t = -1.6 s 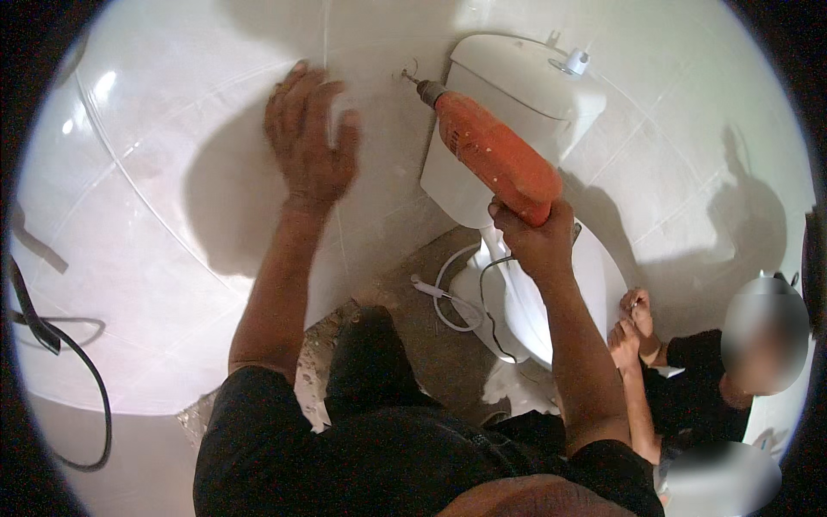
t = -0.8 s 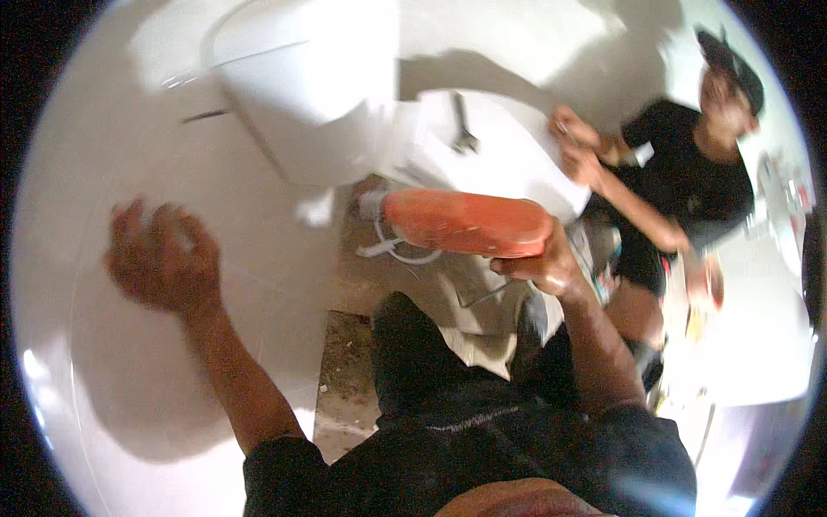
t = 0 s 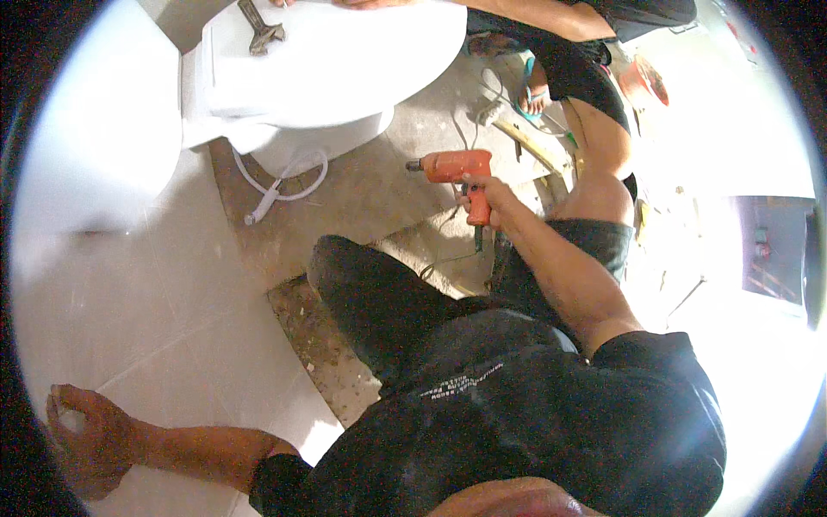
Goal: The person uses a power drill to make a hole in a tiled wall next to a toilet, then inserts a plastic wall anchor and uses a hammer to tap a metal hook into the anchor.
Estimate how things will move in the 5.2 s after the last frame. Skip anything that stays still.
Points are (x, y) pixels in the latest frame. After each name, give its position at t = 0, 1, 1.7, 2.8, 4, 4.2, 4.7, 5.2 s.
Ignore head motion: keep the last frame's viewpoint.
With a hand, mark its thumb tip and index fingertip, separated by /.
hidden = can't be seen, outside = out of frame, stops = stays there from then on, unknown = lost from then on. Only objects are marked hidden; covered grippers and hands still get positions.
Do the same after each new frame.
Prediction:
orange power drill: (461, 173) (445, 157) stops
right hand: (465, 175)/(464, 181) (456, 179)/(468, 171) (663, 249)/(663, 257) (686, 362)/(692, 363) (731, 282)/(718, 280) (729, 295)/(718, 292) (728, 317)/(715, 315) (716, 336)/(704, 335)

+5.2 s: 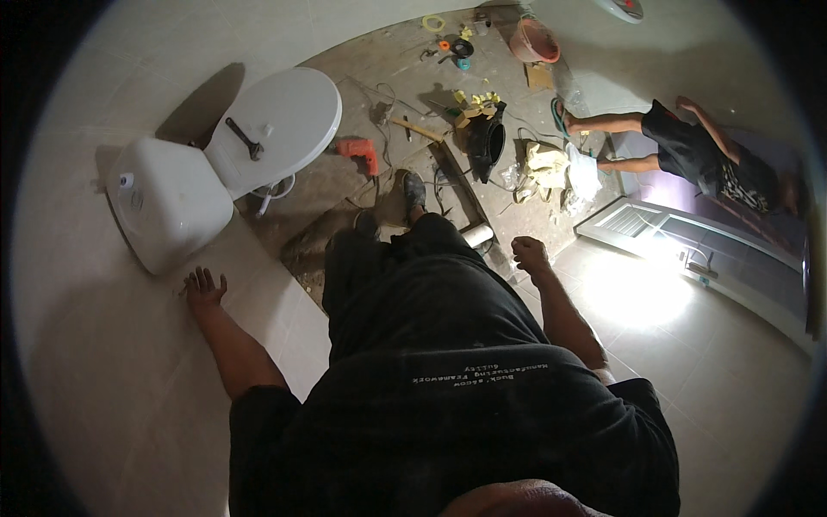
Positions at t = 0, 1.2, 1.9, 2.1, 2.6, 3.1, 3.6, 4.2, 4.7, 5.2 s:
metal drill bit: (187, 283) (187, 283) (189, 285) (191, 275) (197, 279) (193, 285) (192, 281) (189, 278) (195, 267) (186, 279)
right hand: (513, 241)/(512, 241) (527, 233)/(527, 230) (521, 224)/(521, 221) (520, 218)/(520, 216) (525, 209)/(527, 207) (520, 212)/(521, 210) (518, 216)/(520, 212) (520, 210)/(521, 206) (514, 208)/(516, 203) (466, 249)/(466, 229)

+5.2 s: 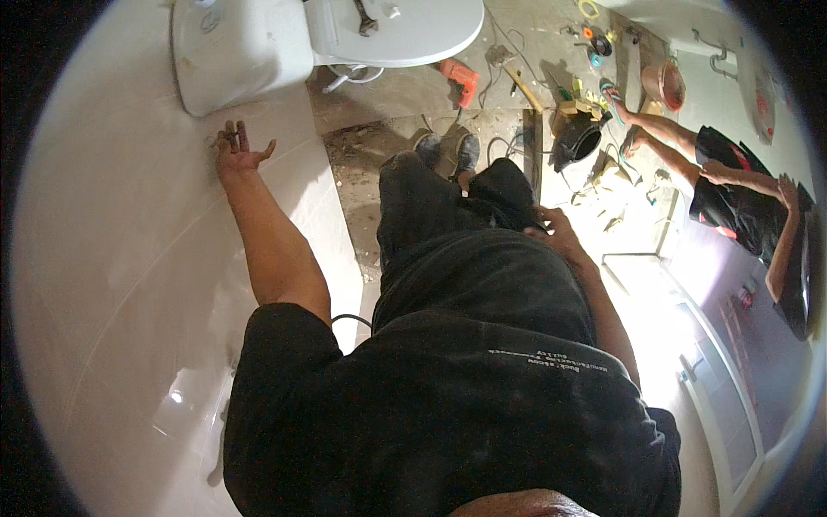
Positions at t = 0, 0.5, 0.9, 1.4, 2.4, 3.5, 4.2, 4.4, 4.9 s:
orange power drill: (460, 79) (460, 79) (460, 79) (448, 78) (510, 84) (538, 94) (520, 87) (504, 95) (471, 104)
metal drill bit: (225, 138) (301, 149) (358, 161) (415, 102) (440, 80) (450, 76) hidden hidden hidden
left hand: (224, 140)/(225, 127) (209, 148)/(211, 139) (348, 150)/(351, 148) (424, 102)/(422, 105) (440, 85)/(434, 77) (454, 72)/(454, 72) (516, 68)/(519, 65) (498, 77)/(506, 72) (466, 76)/(475, 81)
right hand: (531, 228)/(538, 209) (529, 267)/(524, 269) (518, 171)/(518, 178) (455, 95)/(473, 92) (530, 102)/(513, 99) (549, 117)/(531, 110) (528, 117)/(516, 97) (503, 133)/(495, 104) (485, 128)/(490, 103)

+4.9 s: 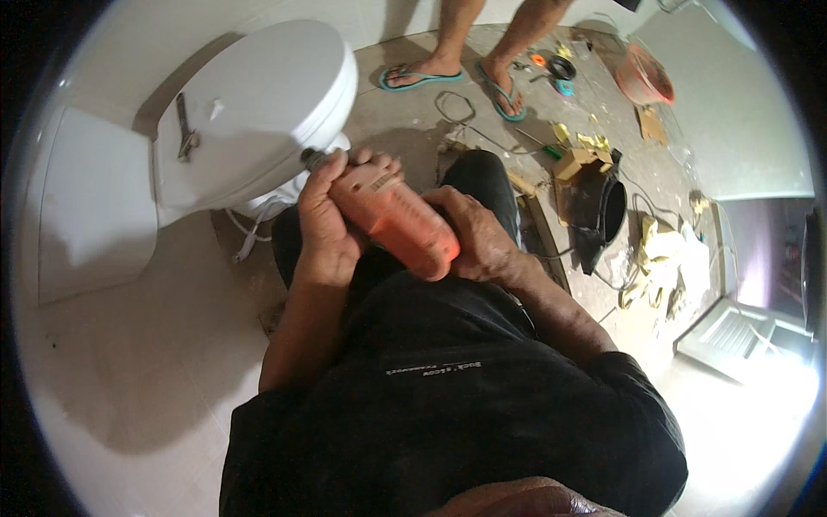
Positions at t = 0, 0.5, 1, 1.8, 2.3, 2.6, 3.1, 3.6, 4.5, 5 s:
orange power drill: (390, 215) (388, 237) (390, 235) (332, 254) (306, 260) (296, 245) (315, 215) (362, 220) (365, 220) (377, 184)
metal drill bit: hidden (413, 192) (416, 194) hidden hidden hidden (410, 161) (401, 152) (315, 181) (352, 170)
left hand: (329, 150)/(362, 159) (352, 169)/(357, 188) (357, 169)/(368, 177) (309, 208)/(314, 210) (322, 253)/(317, 254) (321, 239)/(317, 245) (357, 212)/(349, 219) (404, 221)/(390, 230) (378, 212)/(374, 209) (389, 196)/(383, 197)
right hand: (436, 255)/(426, 198) (429, 271)/(417, 226) (430, 273)/(419, 225) (430, 188)/(416, 165) (424, 192)/(430, 189) (438, 175)/(444, 176) (412, 147)/(407, 157) (393, 171)/(411, 102) (492, 144)/(491, 130) (522, 95)/(522, 84)

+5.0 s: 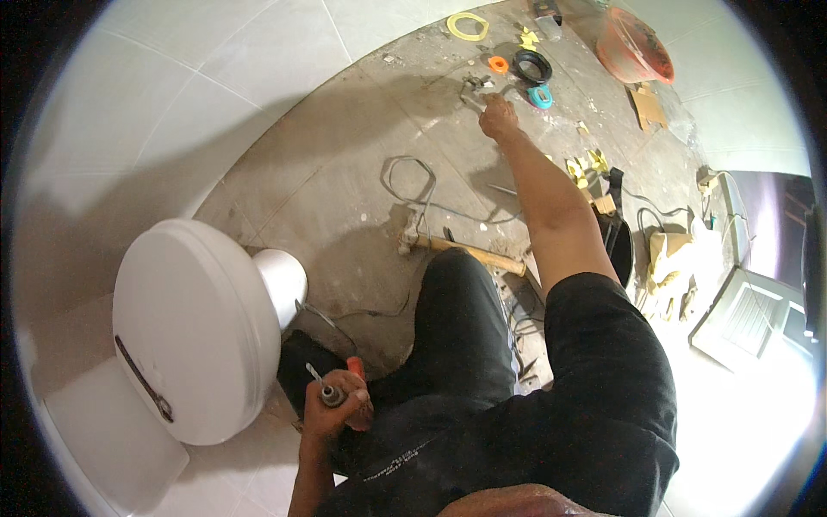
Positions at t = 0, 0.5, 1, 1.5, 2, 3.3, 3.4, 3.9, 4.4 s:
orange power drill: (346, 401) (355, 371) (355, 455) (348, 484) (371, 469) (381, 468) (376, 471) (359, 451) (368, 410)
metal drill bit: (315, 375) (293, 390) (262, 411) (225, 508) (250, 514) (256, 503) (256, 499) (233, 457) (314, 307)
drill chuck key: (476, 93) (492, 115) (489, 175) (489, 175) (489, 175) (489, 175) (489, 175) (489, 175) (518, 161)
left hand: (363, 392)/(358, 394) (381, 376)/(373, 376) (350, 437)/(350, 432) (296, 514)/(299, 512) outside (341, 514)/(351, 513) (337, 510)/(347, 510) (268, 457)/(312, 453) (317, 367)/(348, 368)
right hand: (486, 115)/(482, 97) (485, 134)/(488, 133) (418, 398)/(399, 364) (381, 439)/(356, 447) (387, 414)/(371, 394) (395, 419)/(382, 409) (395, 423)/(382, 414) (395, 437)/(376, 422) (470, 184)/(476, 175)

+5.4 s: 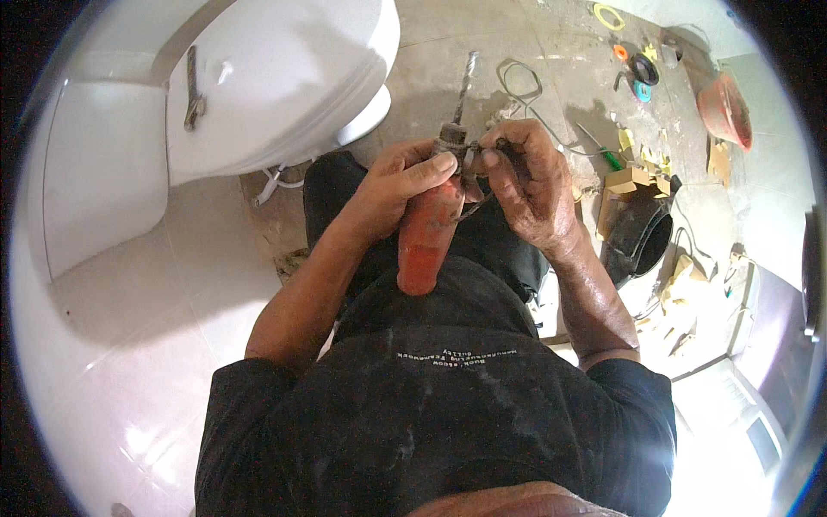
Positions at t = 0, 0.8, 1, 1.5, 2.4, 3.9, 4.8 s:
orange power drill: (430, 222) (399, 281) (401, 280) (370, 272) (376, 261) (371, 253) (381, 258)
metal drill bit: (465, 87) (389, 124) (373, 125) (311, 133) (348, 116) (316, 117) (352, 111)
drill chuck key: (492, 146) (422, 181) (414, 179) (401, 192) (372, 200) (373, 188) (368, 199)
left hand: (449, 154)/(463, 168) (389, 199)/(418, 212) (382, 200)/(403, 208) (350, 200)/(367, 192) (337, 185)/(373, 192) (333, 181)/(365, 184) (335, 174)/(377, 183)
right hand: (493, 157)/(497, 139) (435, 199)/(414, 184) (416, 186)/(409, 176) (410, 205)/(406, 190) (382, 205)/(375, 194) (383, 190)/(376, 182) (395, 199)/(365, 200)

